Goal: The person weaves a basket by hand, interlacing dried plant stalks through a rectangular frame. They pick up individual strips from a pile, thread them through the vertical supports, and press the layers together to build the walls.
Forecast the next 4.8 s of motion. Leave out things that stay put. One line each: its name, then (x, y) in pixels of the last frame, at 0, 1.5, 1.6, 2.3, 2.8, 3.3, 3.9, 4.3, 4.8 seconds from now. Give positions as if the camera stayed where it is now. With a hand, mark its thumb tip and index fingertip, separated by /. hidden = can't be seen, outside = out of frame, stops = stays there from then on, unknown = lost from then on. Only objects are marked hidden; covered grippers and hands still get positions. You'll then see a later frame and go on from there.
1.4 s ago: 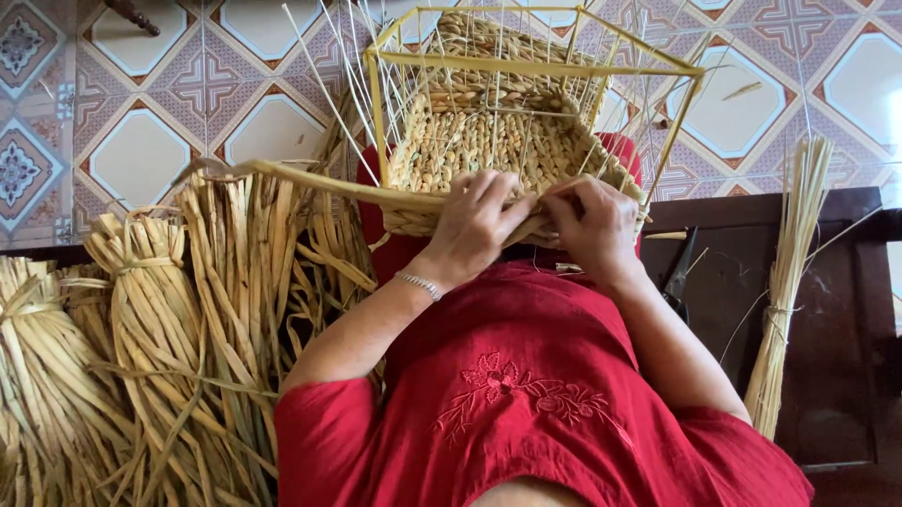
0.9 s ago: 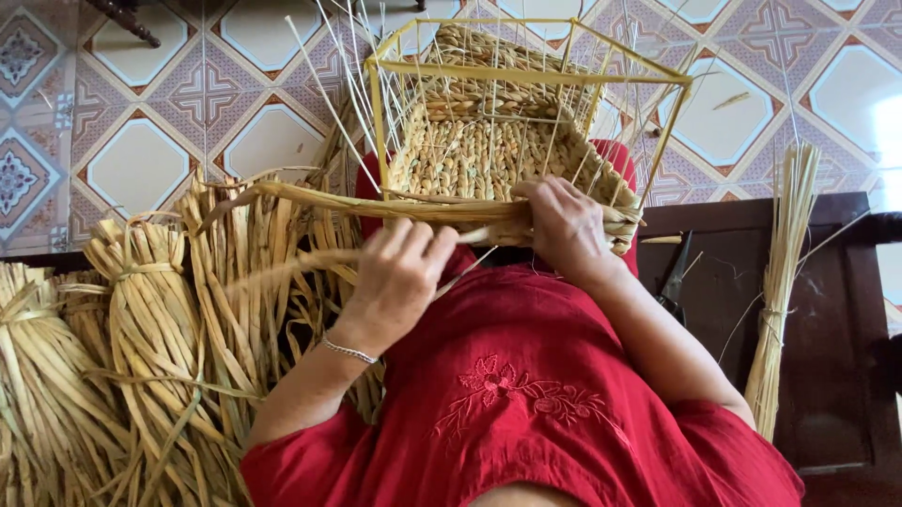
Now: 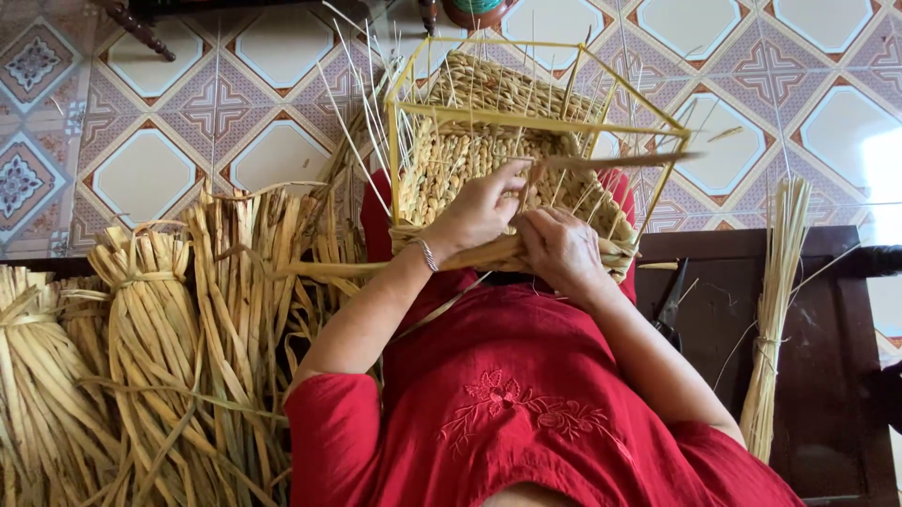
long thick dried stalk: (345, 268) (442, 301) (443, 301) (379, 330) (356, 145) (344, 95) (349, 200) (339, 271) (366, 251)
short tapered dried stalk: (592, 162) (335, 250) (350, 243) (384, 286) (352, 303) (399, 309) (451, 314) (451, 312) (348, 318)
left hand: (510, 200)/(525, 158) (404, 222)/(419, 236) (359, 206)/(383, 220) (467, 289)/(465, 270) (496, 245)/(494, 232) (495, 222)/(487, 231) (455, 237)/(446, 209) (437, 247)/(433, 246) (449, 262)/(450, 245)
right hand: (523, 223)/(526, 222) (522, 196)/(532, 178) (519, 197)/(538, 168) (518, 218)/(511, 203) (521, 230)/(519, 218) (532, 224)/(531, 213) (507, 232)/(507, 225) (506, 210)/(510, 210) (505, 223)/(495, 210)

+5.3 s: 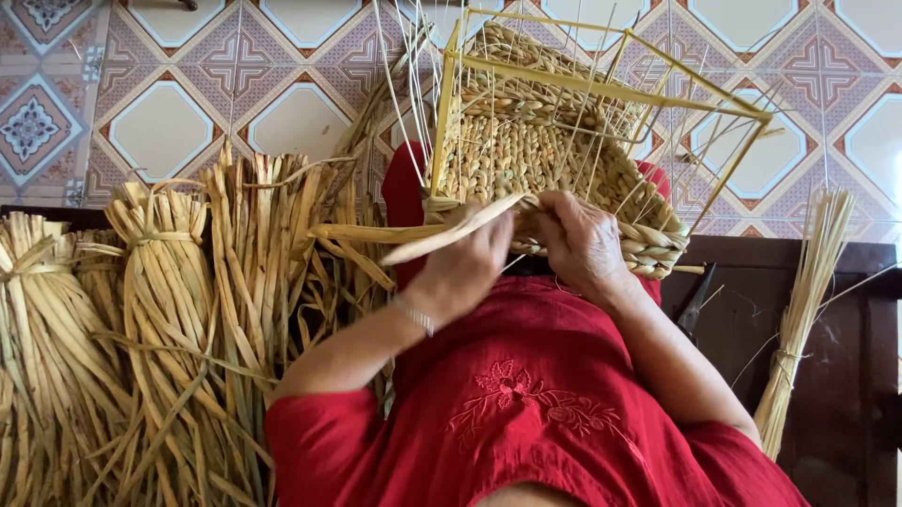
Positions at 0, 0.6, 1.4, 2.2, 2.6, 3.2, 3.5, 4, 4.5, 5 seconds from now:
long thick dried stalk: (366, 234) (366, 315) (470, 262) (346, 187) (365, 110) (376, 190) (430, 214) (444, 230) (459, 212) (488, 235)
short tapered dried stalk: (451, 232) (413, 216) (476, 228) hidden hidden (383, 254) (448, 245) (449, 244) (450, 243) (381, 232)
left hand: (499, 226)/(502, 205) (513, 252)/(512, 248) (464, 233)/(456, 229) (461, 210)/(458, 207) (499, 208)/(496, 168) (494, 258)/(489, 224) (416, 208)/(415, 174) (424, 225)/(420, 224) (454, 219)/(445, 208) (479, 262)/(471, 254)
right hand: (538, 214)/(543, 200) (530, 207)/(531, 194) (526, 207)/(528, 209) (505, 235)/(502, 207) (517, 228)/(514, 209) (504, 224)/(499, 211) (500, 225)/(494, 201) (508, 215)/(501, 208) stops

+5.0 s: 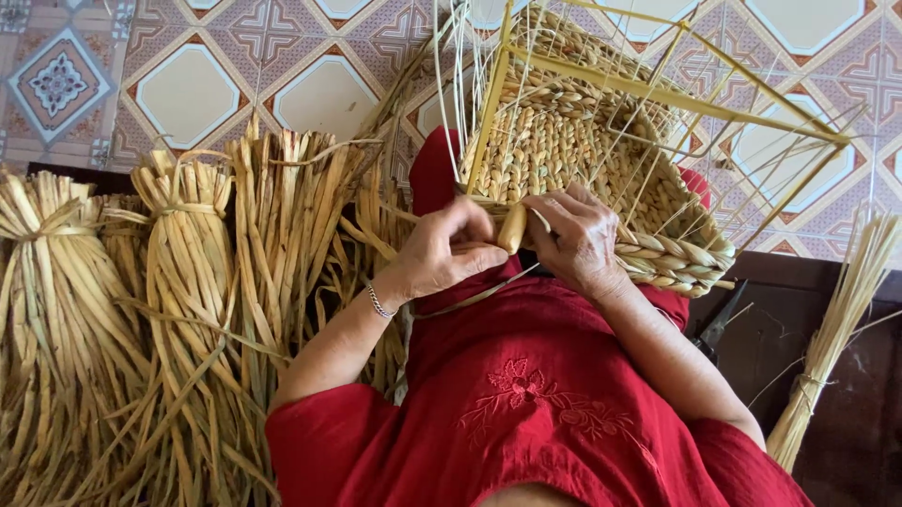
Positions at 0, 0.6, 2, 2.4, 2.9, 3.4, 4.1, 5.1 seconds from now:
woven basket with yellow rectangular frame: (595, 151) (603, 148) (604, 150) (598, 151) (597, 159) (596, 158) (590, 158) (551, 177)
long thick dried stalk: (512, 228) (529, 230) (480, 196) (420, 190) (409, 199) (376, 239) (452, 281) (459, 309)
short tapered dried stalk: (402, 214) (423, 220) (489, 221) (484, 224) (482, 159) (466, 180) (420, 163) (449, 230)
left hand: (501, 256)/(492, 246) (529, 250)/(526, 209) (458, 195)/(455, 197) (460, 226)/(462, 218) (502, 234)/(493, 229) (521, 207)/(507, 208) (495, 203)/(476, 198) (346, 205)/(330, 198)
right hand: (528, 211)/(524, 198) (533, 208)/(530, 197) (543, 189)/(556, 178) (534, 218)/(520, 195) (528, 226)/(536, 211) (533, 228)/(534, 208) (520, 210)/(518, 205) (538, 210)/(543, 223)

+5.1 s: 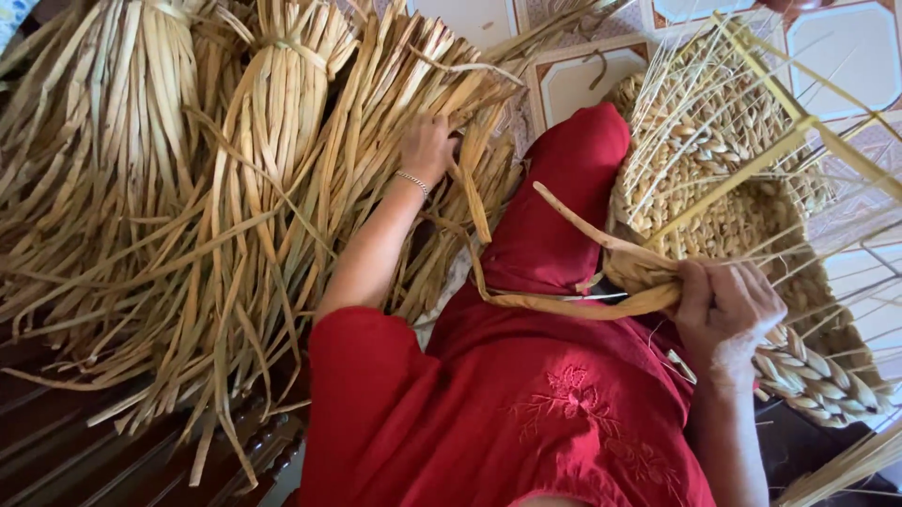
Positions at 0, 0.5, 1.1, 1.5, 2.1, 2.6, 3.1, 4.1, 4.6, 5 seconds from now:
woven basket with yellow rectangular frame: (733, 239) (752, 244) (805, 261) (827, 266) (823, 276) (821, 281) (814, 275) (794, 273) stops
long thick dried stalk: (550, 306) (545, 304) (618, 312) (631, 318) (635, 313) (604, 158) (743, 133) (605, 255) (570, 237) (575, 250)
short tapered dried stalk: (585, 228) (585, 225) (579, 196) (598, 210) (608, 230) hidden hidden hidden hidden hidden
flat dried stalk: (472, 148) (474, 121) (515, 239) (524, 249) (542, 258) hidden hidden (774, 186) (538, 201) (475, 122)
left hand: (456, 137)/(446, 123) (467, 124)/(468, 112) (684, 280)/(690, 261) (687, 285)/(699, 271) (589, 325)/(590, 304) (662, 258)/(677, 254) (649, 216)/(686, 190) (587, 233)/(601, 211) (454, 122)/(500, 153) (553, 218)/(564, 240)
right hand: (696, 262)/(691, 275) (685, 262)/(687, 267) (697, 288)/(712, 285) (696, 304)/(712, 305) (711, 269)/(755, 246) (679, 282)/(685, 272) (666, 262)/(697, 239) (660, 247)/(670, 242) stops

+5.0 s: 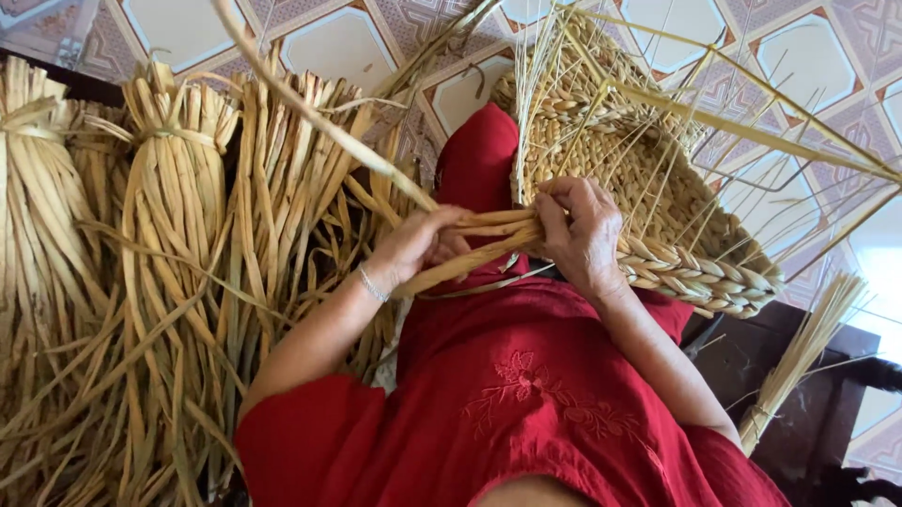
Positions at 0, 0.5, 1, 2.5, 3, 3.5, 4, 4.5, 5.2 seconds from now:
woven basket with yellow rectangular frame: (648, 183) (649, 178) (658, 176) (619, 101) (614, 107) (601, 132) (604, 137) (603, 129) (621, 131)
long thick dried stalk: (479, 230) (487, 232) (497, 178) (599, 93) (603, 85) (587, 138) (603, 157) (591, 200) (581, 184)
flat dried stalk: (345, 141) (480, 216) (479, 211) (646, 237) (641, 225) (639, 265) (651, 275) (641, 268) (662, 280)
left hand: (452, 207)/(473, 224) (468, 237)/(476, 226) (507, 174)/(490, 163) (487, 97)/(443, 55) (490, 97)/(447, 53) (474, 130)/(429, 82) (583, 237)/(594, 233) (710, 223)/(748, 191) (673, 259)/(703, 234)
right hand: (542, 196)/(548, 189) (540, 197)/(541, 181) (528, 203)/(537, 194) (757, 183)/(767, 166) (755, 180)/(763, 167) (728, 223)/(759, 201) (730, 227)/(746, 207) (722, 237)/(716, 234) (715, 230)/(720, 229)

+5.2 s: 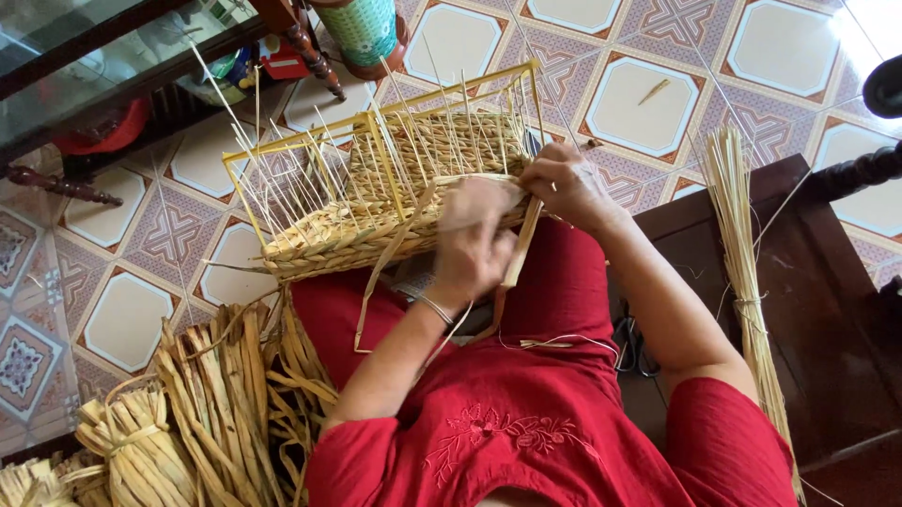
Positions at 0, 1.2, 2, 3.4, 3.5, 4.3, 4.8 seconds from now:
long thick dried stalk: (402, 232) (385, 274) (384, 291) hidden hidden (383, 281) (396, 283)
flat dried stalk: (519, 251) (456, 272) (518, 239) (451, 223) (442, 208) (425, 179) (423, 336)
left hand: (509, 230)/(507, 200) (474, 201)/(487, 195) (500, 182)/(494, 185) (446, 232)/(442, 225) (435, 207)/(433, 202) (483, 196)/(486, 206) (509, 251)/(512, 222)
right hand: (525, 184)/(528, 181) (525, 198)/(513, 178) (524, 182)/(523, 174) (506, 187)/(494, 175) (506, 216)/(492, 188) (512, 192)/(506, 184) (498, 191)/(501, 189)

